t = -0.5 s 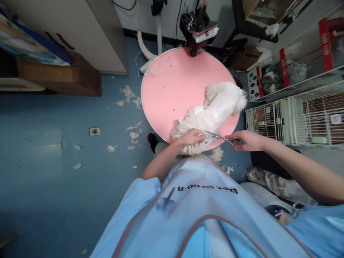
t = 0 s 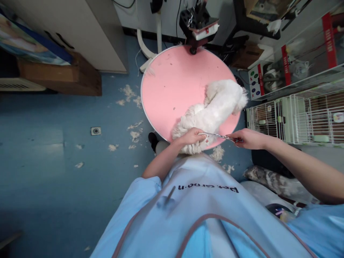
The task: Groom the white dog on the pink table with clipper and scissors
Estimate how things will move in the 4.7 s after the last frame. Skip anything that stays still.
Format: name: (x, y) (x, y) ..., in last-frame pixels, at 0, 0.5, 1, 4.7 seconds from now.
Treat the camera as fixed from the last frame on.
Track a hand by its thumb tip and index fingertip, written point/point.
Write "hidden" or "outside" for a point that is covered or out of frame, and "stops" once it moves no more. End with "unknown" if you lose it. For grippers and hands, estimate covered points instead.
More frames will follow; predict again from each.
white dog: (214, 113) (214, 113) (215, 114) (220, 104)
left hand: (207, 137)/(206, 142) (207, 138)/(206, 142) (197, 130)/(195, 133) unknown
right hand: (236, 143)/(229, 144) (236, 141)/(226, 140) (217, 150)/(218, 148) (212, 111)/(221, 103)

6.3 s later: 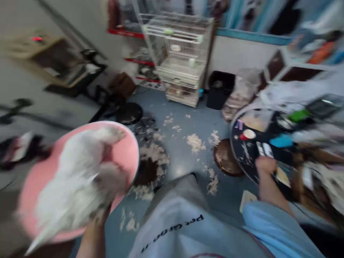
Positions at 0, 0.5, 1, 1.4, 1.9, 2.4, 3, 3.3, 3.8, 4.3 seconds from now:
white dog: hidden (92, 166) (101, 167) (94, 167) (90, 170) (92, 171) (91, 172) (91, 171) (93, 170) (95, 170)
white electric clipper: hidden hidden (167, 179) (106, 198) (91, 212) (96, 210) (98, 210) (98, 206) (96, 213) (99, 205)

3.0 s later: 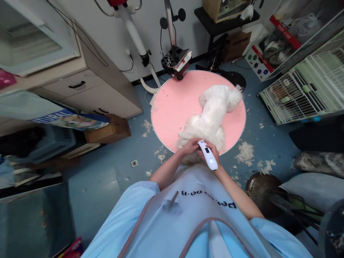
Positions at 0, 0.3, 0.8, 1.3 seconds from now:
right hand: (199, 152)/(205, 146) (204, 149)/(212, 143) (199, 153)/(206, 146) (202, 150)/(211, 145)

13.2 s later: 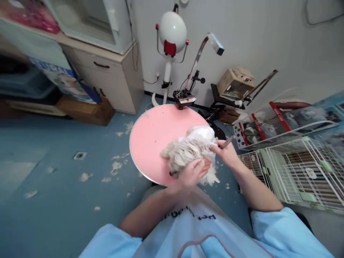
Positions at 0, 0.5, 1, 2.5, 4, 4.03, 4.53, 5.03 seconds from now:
white dog: (193, 150) (190, 148) hidden (175, 152) (178, 152) stops
silver grooming scissors: (226, 144) (193, 166) hidden (183, 181) (177, 184) (177, 184) (179, 183) (184, 184)
left hand: (204, 161)/(208, 162) (182, 164)/(181, 164) unknown
right hand: (210, 146)/(216, 153) (185, 168)/(188, 173) (176, 160)/(181, 164) (179, 202)/(183, 197) (170, 200)/(177, 197) (169, 201)/(177, 198) (170, 201)/(178, 197) (179, 202)/(183, 200)

